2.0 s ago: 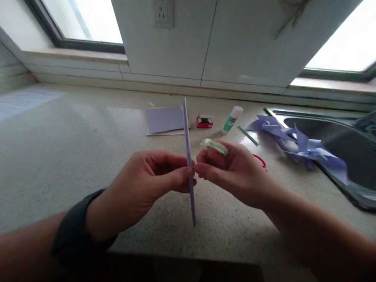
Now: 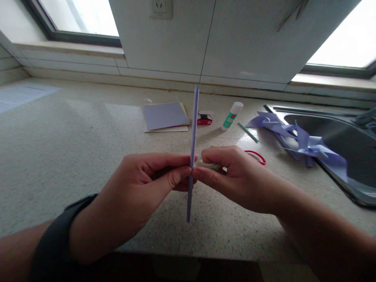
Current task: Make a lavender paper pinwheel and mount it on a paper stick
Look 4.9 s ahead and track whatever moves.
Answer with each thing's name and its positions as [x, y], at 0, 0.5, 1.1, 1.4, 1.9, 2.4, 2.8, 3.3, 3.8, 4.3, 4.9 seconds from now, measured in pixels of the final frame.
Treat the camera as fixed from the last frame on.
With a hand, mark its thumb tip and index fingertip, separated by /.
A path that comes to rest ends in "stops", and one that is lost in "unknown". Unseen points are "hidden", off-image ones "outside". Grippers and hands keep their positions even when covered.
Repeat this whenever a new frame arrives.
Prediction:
rolled lavender paper stick: [192, 158] [186, 153] [187, 151] [188, 150] [189, 151] [189, 150] [192, 155] [195, 150] [192, 148] stops
small clear tape roll: [209, 165] [204, 166] [201, 167] [201, 166] [199, 164] [195, 163] [201, 167] [204, 168] [195, 164] [194, 161] [194, 160]
left hand: [195, 171]/[205, 162] [196, 165]/[194, 160] [193, 168]/[193, 164] [190, 167]/[195, 161] [194, 169]/[195, 158] [191, 166]/[195, 157] [192, 172]/[202, 164] [191, 172]/[204, 164] [189, 167]/[192, 161] [186, 168]/[193, 159] [186, 169]/[196, 158]
right hand: [189, 176]/[213, 180] [196, 179]/[220, 186] [190, 175]/[214, 185] [189, 175]/[212, 184] [188, 170]/[208, 183] [191, 169]/[209, 185] [197, 175]/[216, 185] [196, 175]/[213, 187] [193, 172]/[209, 185] [189, 170]/[206, 184] [188, 169]/[200, 184]

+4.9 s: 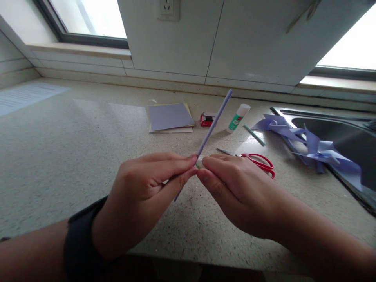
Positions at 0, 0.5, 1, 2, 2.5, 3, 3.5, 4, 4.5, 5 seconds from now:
rolled lavender paper stick: [201, 150] [200, 152] [197, 153] [201, 161] [197, 158] [199, 160] [198, 158] [206, 164] [198, 158] [196, 158]
left hand: [193, 171]/[203, 161] [191, 170]/[204, 165] [197, 174]/[198, 161] [204, 176]/[210, 167] [202, 168]/[209, 159] [208, 177]/[216, 162] [207, 172]/[210, 157] [211, 185]/[218, 162] [201, 166]/[200, 160] [205, 167]/[199, 168]
right hand: [195, 172]/[207, 188] [197, 175]/[209, 188] [193, 177]/[210, 188] [196, 170]/[205, 184] [198, 166]/[205, 181] [198, 168]/[207, 182] [204, 169]/[203, 182] [197, 173]/[197, 181] [197, 170]/[200, 179] [198, 170]/[210, 181]

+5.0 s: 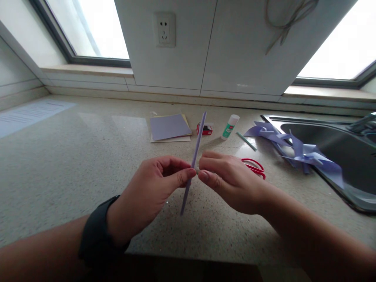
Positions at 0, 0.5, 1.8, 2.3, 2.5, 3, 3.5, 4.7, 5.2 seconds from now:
rolled lavender paper stick: [193, 164] [185, 169] [181, 175] [181, 173] [179, 171] [180, 166] [182, 168] [181, 164] [179, 160]
small clear tape roll: [198, 168] [201, 168] [184, 186] [182, 184] [179, 178] [179, 177] [182, 178] [178, 184] [178, 184]
red-handled scissors: [248, 166] [248, 166] hidden [239, 167] [237, 167] [232, 165] [218, 172] [217, 167] [225, 157]
left hand: [200, 171]/[196, 173] [194, 166]/[192, 169] [186, 179]/[184, 185] [184, 174]/[184, 179] [182, 173]/[186, 176] [184, 167]/[186, 170] [186, 170]/[188, 171] [182, 167]/[183, 167] [183, 158]/[185, 162]
right hand: [194, 174]/[206, 184] [200, 170]/[214, 184] unknown

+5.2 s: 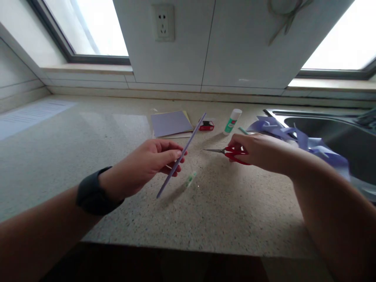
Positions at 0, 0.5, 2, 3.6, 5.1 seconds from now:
rolled lavender paper stick: [182, 155] [186, 155] [180, 143] [209, 130] [191, 146]
red-handled scissors: [227, 152] [229, 157] stops
left hand: [185, 153]/[187, 157] [190, 154]/[191, 157] [177, 149]/[180, 147] [170, 140]/[171, 137] [158, 138]/[158, 139]
right hand: [231, 158]/[233, 153] [238, 158]/[232, 156] [213, 145]/[214, 129] [226, 127]/[225, 128] unknown

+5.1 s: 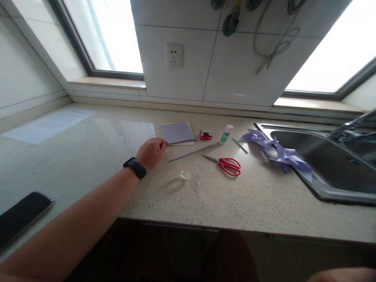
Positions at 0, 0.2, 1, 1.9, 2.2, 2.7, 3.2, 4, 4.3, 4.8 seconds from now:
small clear tape roll: [185, 175] [185, 175] [224, 149] [223, 152] stops
square lavender paper sheet: [177, 132] [177, 132] [177, 132] [178, 132] [176, 134] [177, 133] [207, 184] [210, 201] [204, 191] [195, 188]
left hand: [168, 145]/[168, 146] [170, 146]/[168, 145] [171, 147]/[169, 145] [168, 148]/[171, 137] [169, 146]/[170, 140] [166, 138]/[168, 137] [186, 189]/[193, 191] [190, 174]/[193, 169] [191, 176]/[193, 173] [191, 178]/[190, 176]

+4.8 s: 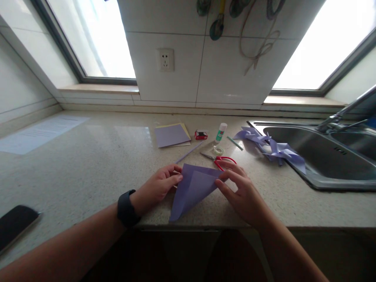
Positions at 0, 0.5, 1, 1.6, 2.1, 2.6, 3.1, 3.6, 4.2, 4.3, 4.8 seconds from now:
left hand: [188, 176]/[187, 175] [190, 178]/[191, 171] [188, 177]/[192, 177] [189, 178]/[193, 181] [188, 177]/[192, 185] [187, 177]/[193, 183] [187, 176]/[191, 186] [188, 177]/[192, 187] [188, 180]/[187, 193] stops
right hand: [216, 181]/[218, 184] [204, 167]/[204, 168] [190, 167]/[190, 168] [190, 168]/[192, 173] [192, 170]/[195, 175] [191, 169]/[194, 175] [192, 169]/[195, 175] [192, 170]/[194, 176] [190, 169]/[191, 174] stops

